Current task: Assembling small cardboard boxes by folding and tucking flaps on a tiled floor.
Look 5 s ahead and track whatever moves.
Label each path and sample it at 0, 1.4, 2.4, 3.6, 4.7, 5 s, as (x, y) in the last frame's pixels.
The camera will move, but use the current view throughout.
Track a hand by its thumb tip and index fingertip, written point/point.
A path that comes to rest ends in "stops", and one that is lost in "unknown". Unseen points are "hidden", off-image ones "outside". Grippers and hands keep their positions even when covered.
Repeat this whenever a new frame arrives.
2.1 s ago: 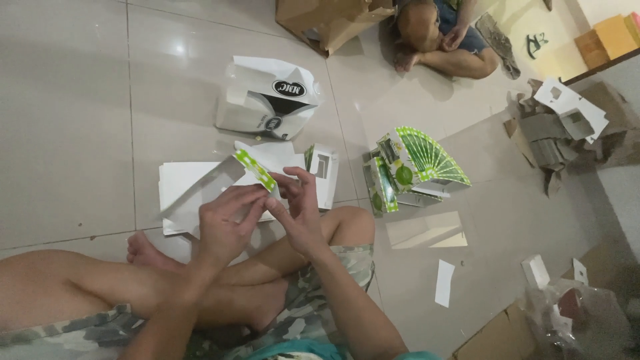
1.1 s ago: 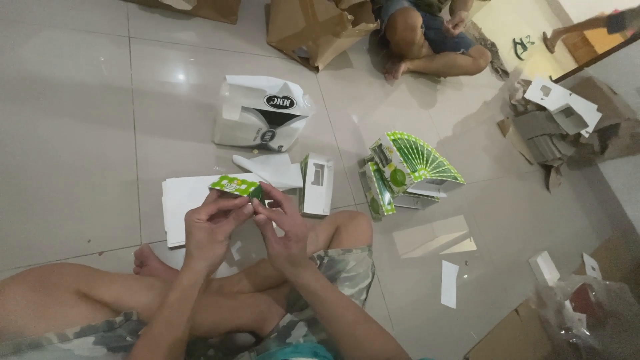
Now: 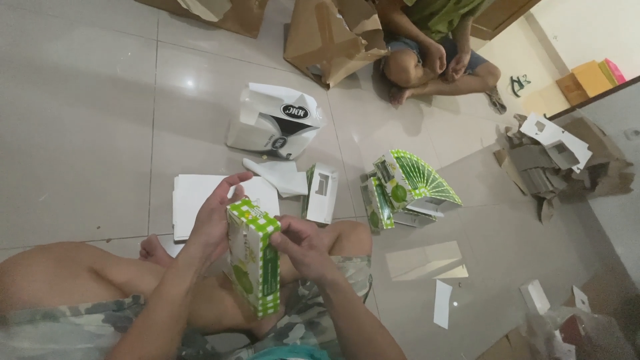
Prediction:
green and white window box: (254, 255) (292, 160) (239, 161) (245, 166) (259, 202) (261, 200)
left hand: (241, 185)/(252, 174) (260, 205)/(258, 188) (271, 210)/(268, 203) (257, 201)/(260, 182) (267, 214)/(264, 206) (268, 219)/(264, 211)
right hand: (274, 234)/(271, 244) (281, 196)/(278, 194) (283, 205)/(279, 204) (263, 217)/(265, 204) (289, 209)/(285, 203) (288, 214)/(285, 209)

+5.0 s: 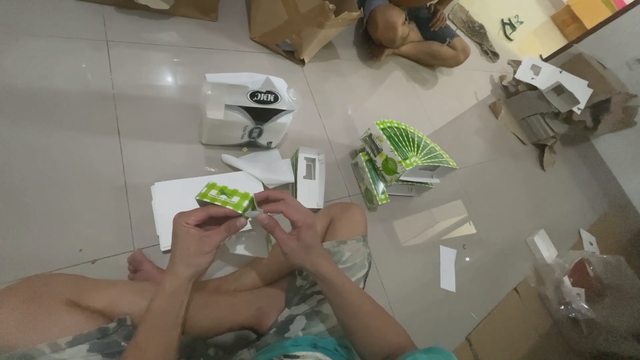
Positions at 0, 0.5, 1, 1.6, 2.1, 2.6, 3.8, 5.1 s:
green and white window box: (230, 204) (230, 208) (262, 204) (348, 147) (317, 169) (316, 176) (255, 306) (304, 160)
stack of nested green and white boxes: (308, 179) (308, 179) (308, 179) (308, 179) (304, 173) (304, 176) (243, 332) (298, 162)
green and white window box: (180, 202) (180, 202) (180, 202) (180, 202) (180, 202) (180, 202) (180, 202) (218, 193)
left hand: (243, 221)/(238, 213) (249, 228)/(246, 220) (254, 221)/(256, 213) (300, 203)/(290, 200) (296, 203)/(286, 203) (296, 212)/(291, 199) (207, 292)/(224, 264) (211, 218)/(188, 194)
right hand: (258, 215)/(254, 210) (255, 223)/(251, 220) (250, 219)/(274, 197) (331, 178)/(334, 179) (310, 196)/(302, 198) (300, 214)/(301, 208) (310, 346)/(301, 354) (254, 195)/(268, 196)

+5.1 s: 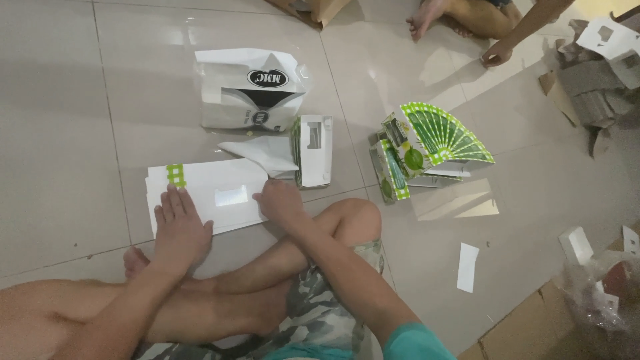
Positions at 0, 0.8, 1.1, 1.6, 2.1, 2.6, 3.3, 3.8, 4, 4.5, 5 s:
green and white window box: (212, 198) (212, 206) (211, 212) (215, 219) (217, 212) (210, 219) (204, 193) (203, 194) (202, 196) (210, 124) (173, 198)
left hand: (207, 223)/(181, 195) (168, 197)/(150, 160) (171, 206)/(176, 188) (191, 230)/(194, 221) (200, 237)/(199, 235) (246, 229)/(222, 201) outside unknown
right hand: (256, 194)/(272, 193) (263, 189)/(264, 165) (243, 191)/(229, 174) (238, 218)/(234, 205) (252, 219)/(252, 214) (245, 214)/(234, 183) (258, 211)/(263, 205) (254, 211)/(261, 202) (257, 209)/(261, 205) (236, 199)/(239, 186) (181, 255)/(194, 220)

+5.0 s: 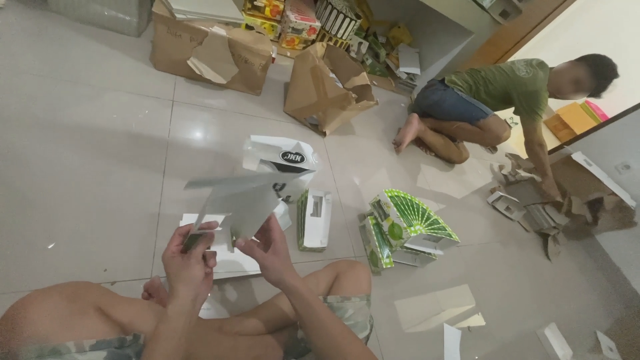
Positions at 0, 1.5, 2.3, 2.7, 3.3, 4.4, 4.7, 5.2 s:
green and white window box: (240, 202) (228, 208) (245, 236) (245, 241) (262, 243) (254, 294) (282, 233) (221, 238)
left hand: (213, 233)/(208, 229) (250, 241)/(247, 229) (258, 249)/(258, 246) (260, 253)/(257, 250) (253, 249)/(254, 236) (250, 250)/(240, 239) (279, 271)/(254, 225) (212, 257)/(257, 241)
right hand: (237, 241)/(246, 223) (257, 250)/(259, 239) (274, 248)/(270, 245) (268, 254)/(269, 248) (259, 263)/(255, 244) (295, 269)/(290, 266) (312, 227)/(306, 232) (253, 283)/(242, 302)

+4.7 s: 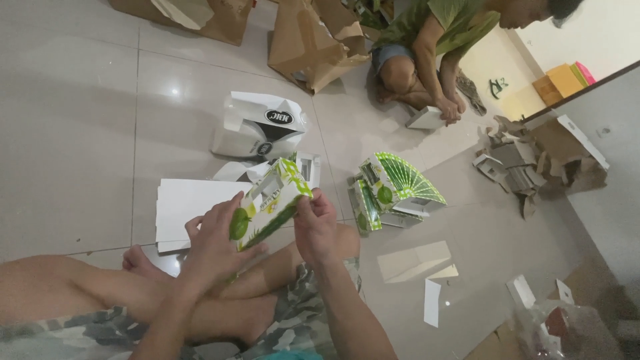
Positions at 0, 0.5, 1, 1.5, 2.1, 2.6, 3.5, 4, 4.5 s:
green and white window box: (270, 203) (204, 209) (262, 173) (247, 172) (218, 185) (212, 184) (240, 222) (249, 231) (288, 217)
left hand: (268, 242)/(239, 194) (193, 231)/(243, 212) (229, 212)/(231, 197) (241, 215)/(225, 196) (257, 233)/(249, 223) (239, 220)/(236, 206) (253, 230)/(250, 227) (259, 229)/(257, 221) (310, 234)/(319, 233)
right hand: (303, 197)/(296, 202) (240, 257)/(229, 275) (256, 213)/(256, 226) (261, 216)/(270, 211) (262, 228)/(262, 227) (247, 232)/(244, 218) (269, 229)/(263, 224) (265, 235)/(262, 222) (305, 240)/(315, 219)

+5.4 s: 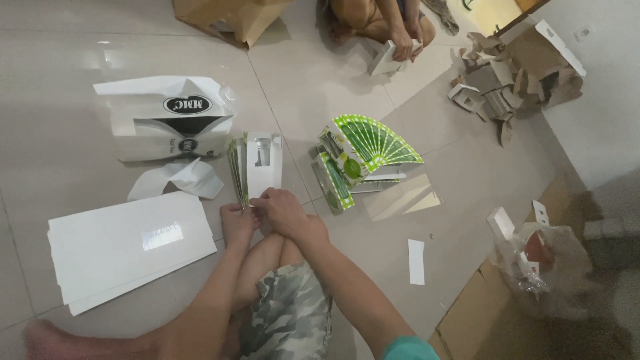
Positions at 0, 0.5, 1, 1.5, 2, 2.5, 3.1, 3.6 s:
flat green and white box blank: (132, 250) (132, 250) (138, 245) (128, 243) (144, 253) (146, 258) (137, 243) (149, 250)
left hand: (248, 208)/(241, 207) (254, 221)/(239, 205) (89, 269)/(38, 259) (120, 284)/(91, 253) (83, 257)/(79, 230) (97, 256)/(105, 255) (114, 311)/(118, 287) (111, 296)/(118, 259)
right hand: (258, 205)/(257, 206) (259, 229)/(250, 208) (207, 234)/(211, 228) (164, 247)/(185, 241) (184, 229)/(161, 202) (150, 236)/(145, 235) (187, 270)/(173, 266) (170, 263)/(161, 245)

